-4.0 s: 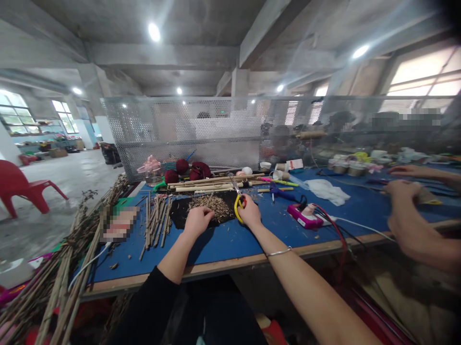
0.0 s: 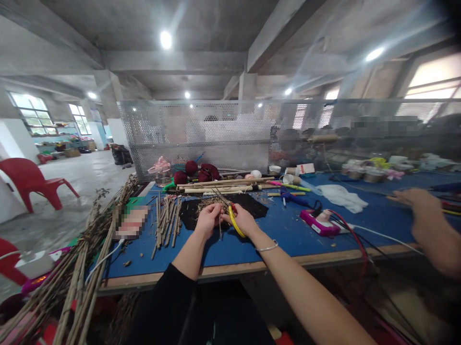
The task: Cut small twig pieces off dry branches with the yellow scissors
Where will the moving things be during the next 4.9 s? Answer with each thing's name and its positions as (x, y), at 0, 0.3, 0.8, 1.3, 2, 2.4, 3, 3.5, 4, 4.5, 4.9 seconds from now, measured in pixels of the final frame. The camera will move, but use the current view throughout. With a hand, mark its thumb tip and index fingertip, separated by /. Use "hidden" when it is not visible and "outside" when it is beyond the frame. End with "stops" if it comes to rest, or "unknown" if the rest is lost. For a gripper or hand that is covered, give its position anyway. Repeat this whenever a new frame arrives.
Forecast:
thin dry twig: (220, 224) (223, 226) (221, 226) (222, 224) (220, 226) (220, 228) (219, 227) (218, 215) stops

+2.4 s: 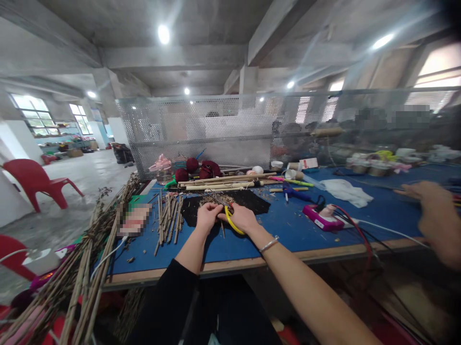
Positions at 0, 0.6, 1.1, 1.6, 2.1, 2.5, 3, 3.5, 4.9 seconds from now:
thin dry twig: (222, 224) (220, 224) (219, 212) (221, 218) (221, 216) (221, 215) (219, 213) stops

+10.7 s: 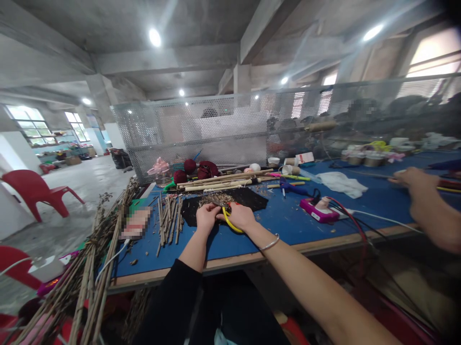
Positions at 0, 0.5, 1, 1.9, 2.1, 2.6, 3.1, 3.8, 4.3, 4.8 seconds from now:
yellow and red handled scissors: (225, 212) (226, 213) (227, 200) (231, 207) (230, 209) (229, 211) (228, 212) (228, 212) (227, 211) (231, 203)
left hand: (220, 208)/(219, 207) (219, 208)/(219, 207) (211, 202)/(212, 201) (217, 201)/(218, 202) (220, 203)/(222, 204) (222, 205)/(224, 207) (219, 205)/(222, 207) (219, 207)/(219, 207) (217, 206)/(216, 206) (204, 199)/(205, 200)
right hand: (218, 216)/(230, 209) (219, 215)/(231, 214) (220, 194)/(224, 212) (224, 212)/(233, 202) (224, 215)/(233, 204) (222, 216)/(231, 207) (221, 215)/(233, 212) (220, 216)/(232, 210) (220, 215)/(231, 213) (235, 187)/(227, 208)

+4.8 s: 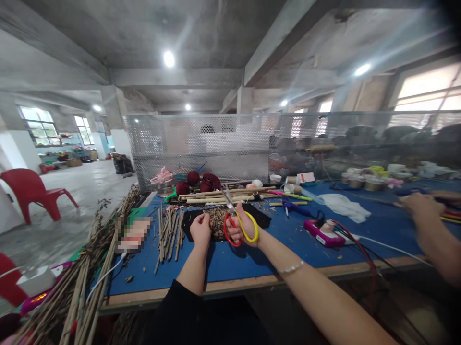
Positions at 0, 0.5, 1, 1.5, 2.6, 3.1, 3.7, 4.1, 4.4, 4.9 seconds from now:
yellow and red handled scissors: (236, 219) (276, 237) (284, 240) (281, 241) (281, 241) (280, 240) (278, 241) (233, 211) (230, 221) (228, 223)
short dry twig: hidden hidden hidden hidden (241, 240) (246, 243) (211, 210) (212, 215) (217, 213) (220, 219)
left hand: (207, 213)/(208, 214) (219, 216)/(219, 214) (255, 241)/(257, 241) (213, 215)/(211, 211) (241, 236)/(237, 237) (247, 244)/(247, 244) (211, 210)/(213, 210) (215, 211)/(214, 210) (220, 210)/(218, 207) (225, 219)/(224, 215)
right hand: (240, 203)/(232, 225) (277, 228)/(267, 241) (289, 232)/(274, 245) (284, 232)/(271, 245) (282, 232)/(270, 244) (278, 232)/(269, 244) (271, 232)/(266, 245) (229, 215)/(234, 215) (223, 226)/(231, 215) (222, 228)/(232, 217)

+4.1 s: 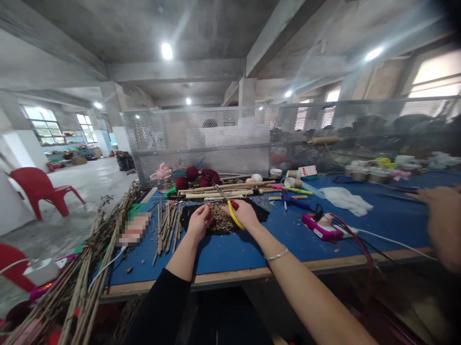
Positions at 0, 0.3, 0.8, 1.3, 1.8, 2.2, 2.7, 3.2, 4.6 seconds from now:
yellow and red handled scissors: (230, 206) (226, 216) (225, 218) stops
short dry twig: (208, 210) (213, 208) (217, 214) (218, 213) (218, 214) (216, 215) stops
left hand: (211, 206)/(211, 206) (217, 205)/(215, 202) (221, 214)/(220, 210) (222, 214)/(222, 209) (221, 215)/(222, 210) (219, 215)/(220, 210) (218, 214)/(217, 208) (217, 216)/(219, 211) (218, 214)/(220, 215)
right hand: (225, 210)/(231, 210) (220, 220)/(228, 210) (219, 223)/(229, 212) (219, 223)/(228, 212) (219, 223)/(228, 213) (218, 224)/(229, 217) stops

